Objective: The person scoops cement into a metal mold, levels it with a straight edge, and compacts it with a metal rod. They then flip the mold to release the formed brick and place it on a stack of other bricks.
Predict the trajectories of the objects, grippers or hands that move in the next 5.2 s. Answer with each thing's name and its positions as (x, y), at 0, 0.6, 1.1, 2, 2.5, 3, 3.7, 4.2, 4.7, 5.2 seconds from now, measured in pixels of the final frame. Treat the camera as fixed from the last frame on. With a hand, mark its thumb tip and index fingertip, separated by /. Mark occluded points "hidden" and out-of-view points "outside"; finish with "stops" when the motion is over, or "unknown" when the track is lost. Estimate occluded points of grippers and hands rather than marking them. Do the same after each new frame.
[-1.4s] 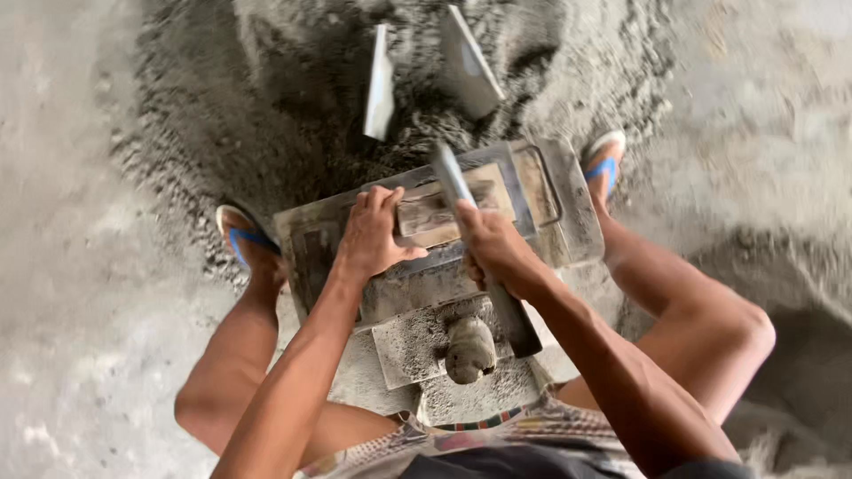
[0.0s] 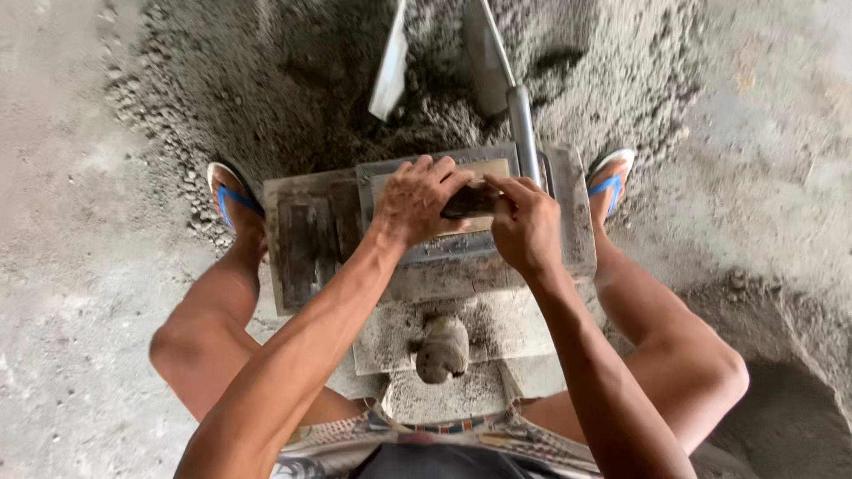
wooden press block with handle: (466, 198) (190, 282) (294, 277) (281, 362) stops
flat rectangular metal trowel: hidden hidden hidden hidden (692, 417) (573, 418) (776, 438) (668, 248) (550, 210) (398, 225)
left hand: (461, 219)/(457, 179) (160, 316)/(139, 301) (282, 247)/(257, 228) (502, 249)/(482, 203) (824, 384)/(815, 363) (768, 447)/(752, 418) outside (474, 177)/(477, 148) (385, 208)/(391, 174) (335, 217)/(338, 179)
right hand: (503, 194)/(486, 173) (125, 322)/(97, 315) (229, 267)/(222, 245) (535, 280)/(521, 237) (705, 394)/(710, 399) (574, 427)/(559, 429) (749, 447)/(757, 462) (650, 277)/(672, 277) (538, 234)/(557, 229) (412, 237)/(440, 193)

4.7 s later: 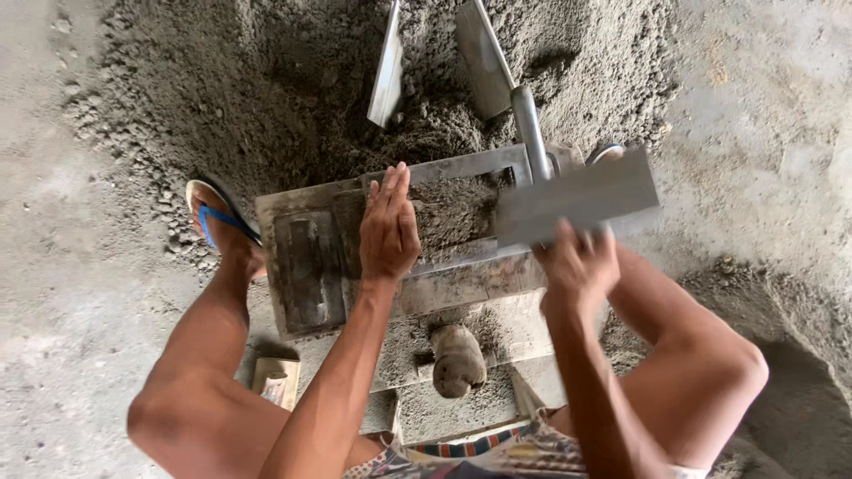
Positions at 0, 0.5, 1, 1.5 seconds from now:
flat rectangular metal trowel: (576, 200) (417, 225) (525, 198) (519, 157)
left hand: (404, 208)/(407, 173) (354, 219)/(353, 180) (414, 210)/(410, 174) (408, 209)/(402, 176)
right hand: (567, 224)/(585, 219) (433, 237)/(459, 190) (543, 207)/(573, 171) (541, 174)/(546, 157)

